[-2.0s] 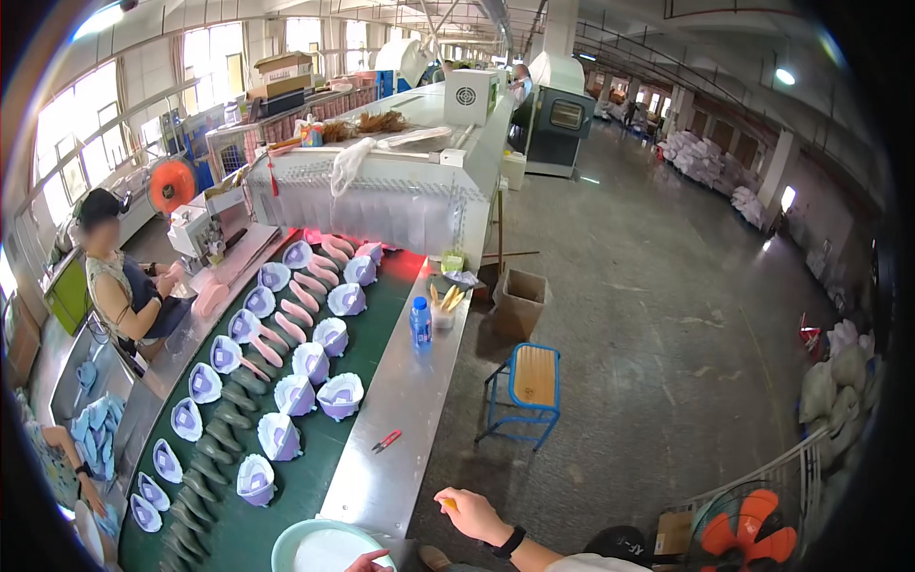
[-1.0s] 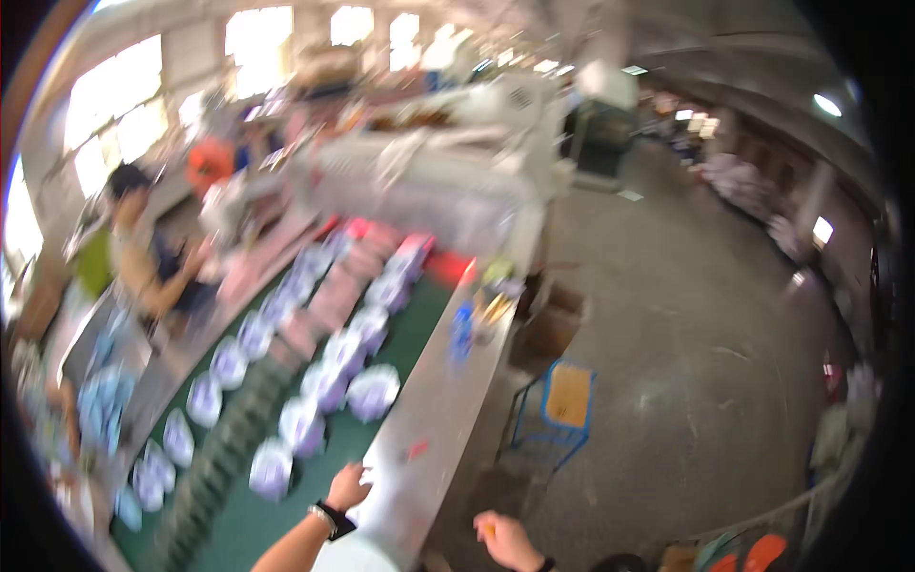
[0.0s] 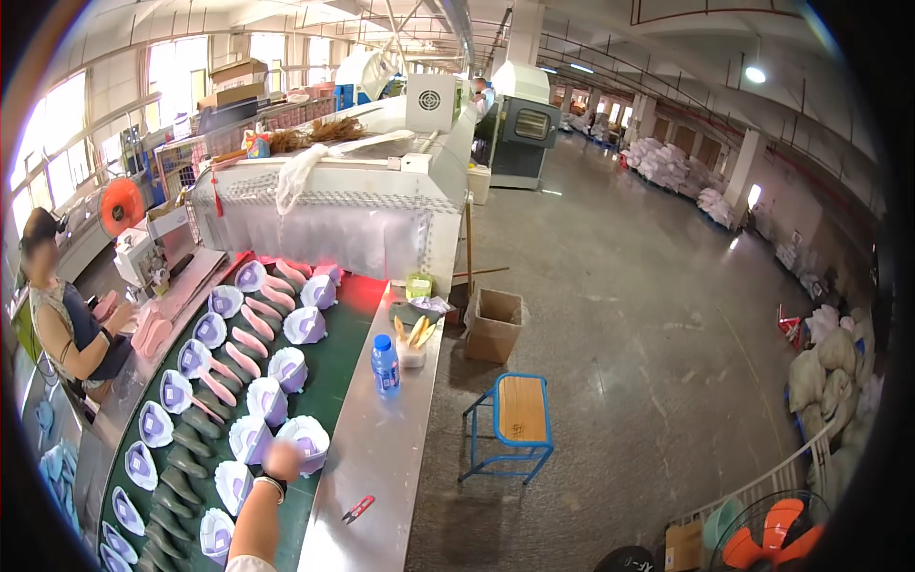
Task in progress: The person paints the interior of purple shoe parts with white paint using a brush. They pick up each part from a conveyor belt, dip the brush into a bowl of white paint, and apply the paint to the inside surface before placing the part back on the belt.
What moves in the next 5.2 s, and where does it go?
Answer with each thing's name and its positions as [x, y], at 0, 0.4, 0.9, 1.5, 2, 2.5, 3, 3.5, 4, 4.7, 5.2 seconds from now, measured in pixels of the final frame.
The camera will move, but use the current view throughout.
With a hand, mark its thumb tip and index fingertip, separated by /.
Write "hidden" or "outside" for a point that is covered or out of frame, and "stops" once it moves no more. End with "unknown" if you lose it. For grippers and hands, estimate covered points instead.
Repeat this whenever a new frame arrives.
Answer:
purple and blue shoe upper: [303, 445] [300, 452] [294, 461] [290, 465] [271, 511] [216, 526] stops
purple and blue shoe upper: [217, 535] [217, 535] [217, 535] [217, 535] [217, 535] outside [266, 520] outside [287, 529] [290, 506] [290, 506]
left hand: [295, 465]/[298, 462] [290, 475]/[293, 472] [282, 485]/[285, 481] [279, 488]/[278, 486] [265, 536]/[268, 530] outside [261, 548]/[263, 543] outside [278, 555]/[282, 548] unknown

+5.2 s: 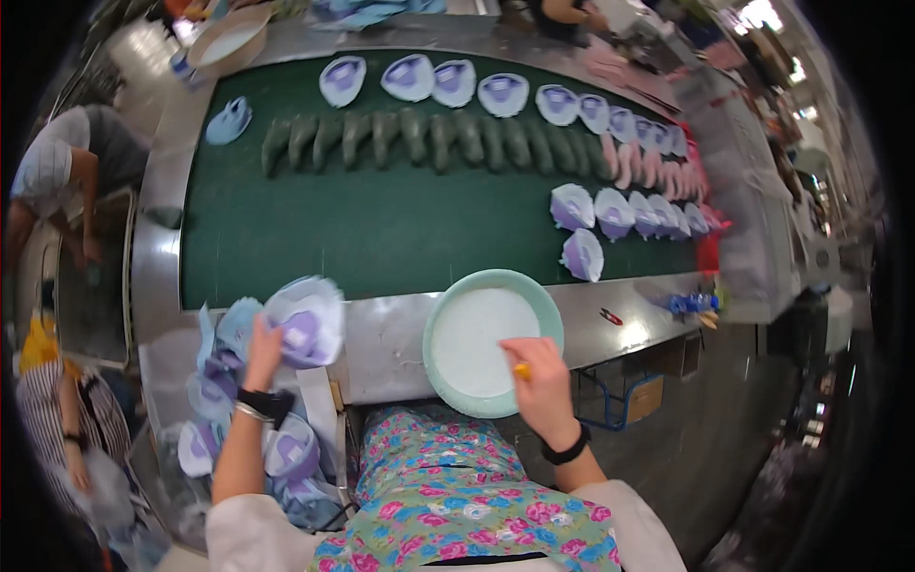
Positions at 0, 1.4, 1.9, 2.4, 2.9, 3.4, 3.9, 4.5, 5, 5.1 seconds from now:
yellow-handled paint brush: [522, 372] [525, 347] [546, 354] [552, 366] [581, 363] [624, 383] [620, 374] [612, 373] [509, 395] [519, 407]
purple and blue shoe upper: [306, 320] [468, 399] [488, 372] [477, 354] [556, 407] [544, 205] [588, 216] stops
purple and blue shoe upper: hidden hidden hidden hidden hidden hidden hidden hidden [483, 324] [516, 349]
left hand: [278, 324]/[268, 309] [433, 410]/[426, 384] [452, 381]/[446, 348] [430, 356]/[437, 343] [502, 395]/[514, 407] [527, 216]/[523, 199] [549, 297]/[550, 289] [205, 342]/[196, 330] [424, 318]/[432, 311] [444, 342]/[457, 307]
right hand: [512, 360]/[508, 345] [523, 352]/[526, 341] [546, 353]/[549, 351] [557, 365]/[560, 362] [583, 367]/[584, 360] [631, 381]/[630, 384] [632, 370]/[629, 374] [610, 357]/[601, 359] [468, 395]/[482, 369] [484, 408]/[503, 390]

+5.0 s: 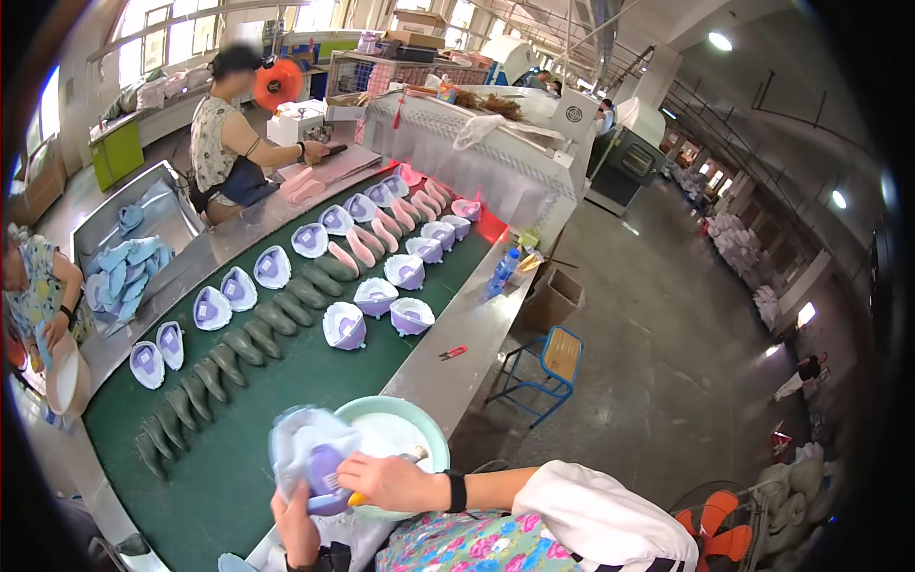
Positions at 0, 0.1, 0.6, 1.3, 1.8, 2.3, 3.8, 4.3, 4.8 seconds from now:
yellow-handled paint brush: [383, 479] [394, 479] [420, 437] [397, 441] [416, 438] [421, 420] [475, 372] [367, 453] [408, 500]
purple and blue shoe upper: [315, 458] [329, 454] [397, 549] [369, 524] [366, 489] [354, 482] [345, 327] stops
purple and blue shoe upper: outside outside outside outside outside outside outside [236, 498] [348, 485]
left hand: [296, 483]/[300, 474] [308, 486]/[301, 461] [390, 552]/[369, 530] [359, 540]/[342, 527] [356, 504]/[340, 484] [335, 499]/[341, 490] [241, 551]/[219, 554] [254, 524]/[252, 511] [375, 518]/[322, 483]
right hand: [362, 501]/[346, 481] [377, 500]/[369, 481] [403, 444]/[406, 443] [401, 445]/[396, 437] [412, 435]/[417, 437] [420, 419]/[424, 414] [460, 347]/[461, 360] [354, 461]/[339, 446] [398, 520]/[382, 510]

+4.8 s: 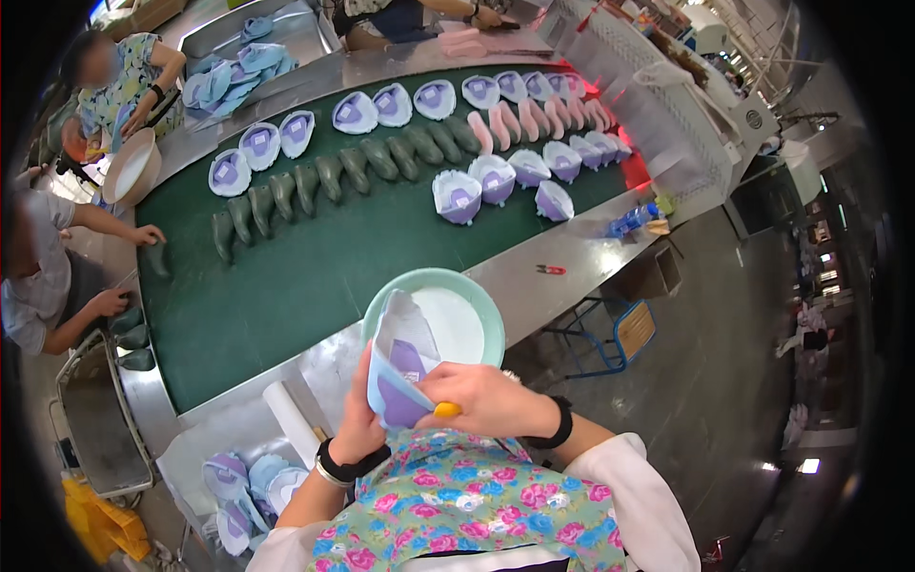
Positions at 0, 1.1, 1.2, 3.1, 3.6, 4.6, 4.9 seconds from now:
yellow-handled paint brush: [455, 406] [475, 324] [477, 323] [554, 312] [585, 302] [504, 315] [415, 393]
purple and blue shoe upper: [402, 362] [433, 368] [432, 367] [447, 195] stops
purple and blue shoe upper: hidden hidden hidden hidden hidden [246, 449] [318, 375]
left hand: [405, 407]/[370, 345] [398, 385]/[403, 369] [397, 385]/[400, 367] [394, 240]/[406, 238] [292, 415]/[282, 406] [228, 461]/[229, 475] [292, 385]/[295, 396]
right hand: [432, 423]/[421, 404] [476, 332]/[474, 322] [480, 329]/[479, 321] [560, 308]/[558, 310] [574, 287]/[566, 287] [479, 307]/[476, 308] [381, 414]/[364, 398]

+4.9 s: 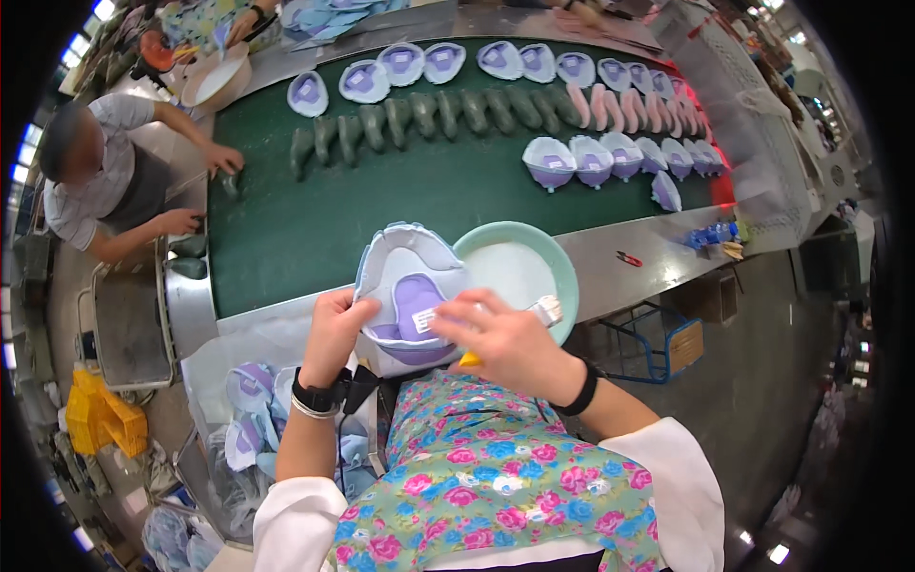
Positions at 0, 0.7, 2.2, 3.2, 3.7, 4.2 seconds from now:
yellow-handled paint brush: [508, 335] [568, 308] [584, 292] [622, 313] [625, 279] [545, 254]
purple and blue shoe upper: [412, 293] [471, 406] [479, 317] [503, 151] [534, 165] [534, 165]
purple and blue shoe upper: [305, 394] [305, 394] [305, 394] [305, 394] [305, 394] [311, 371]
left hand: [372, 301]/[370, 315] [449, 422]/[466, 390] [443, 311]/[453, 304] [501, 168]/[482, 155] [404, 293]/[401, 278] [315, 393]/[312, 393]
right hand: [464, 350]/[454, 327] [556, 306]/[559, 301] [583, 293]/[586, 291] [631, 309]/[630, 312] [639, 270]/[633, 274] [522, 247]/[516, 254]

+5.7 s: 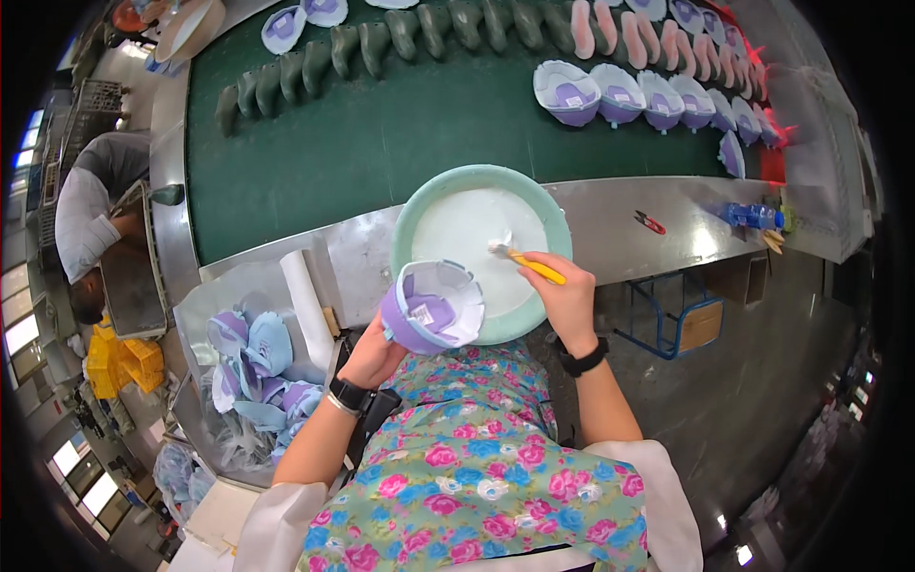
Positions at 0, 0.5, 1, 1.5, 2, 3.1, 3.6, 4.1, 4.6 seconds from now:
yellow-handled paint brush: [526, 262] [543, 292] [577, 273] [593, 281] [622, 283] [447, 243] [485, 280] [534, 325] [501, 243]
purple and blue shoe upper: [433, 306] [452, 282] [438, 266] [507, 313] [485, 73] [517, 84] stops
purple and blue shoe upper: hidden hidden hidden hidden hidden [318, 394] [257, 288] [235, 189] [269, 170]
purple and blue shoe upper: hidden hidden hidden hidden hidden [341, 356] [270, 243] [255, 231] [255, 231]
left hand: [405, 322]/[409, 290] [429, 297]/[430, 257] [390, 273]/[412, 263] [472, 283]/[492, 284] [494, 96]/[474, 78] [312, 402]/[334, 408] [271, 296]/[290, 295] [231, 202]/[207, 207] [253, 176]/[249, 186]
right hand: [524, 273]/[529, 258] [547, 281]/[551, 291] [574, 272]/[582, 269] [596, 278]/[601, 279] [635, 274]/[633, 282] [411, 162]/[441, 201] [474, 211]/[488, 254] [544, 260]/[532, 295] [488, 241]/[484, 267]

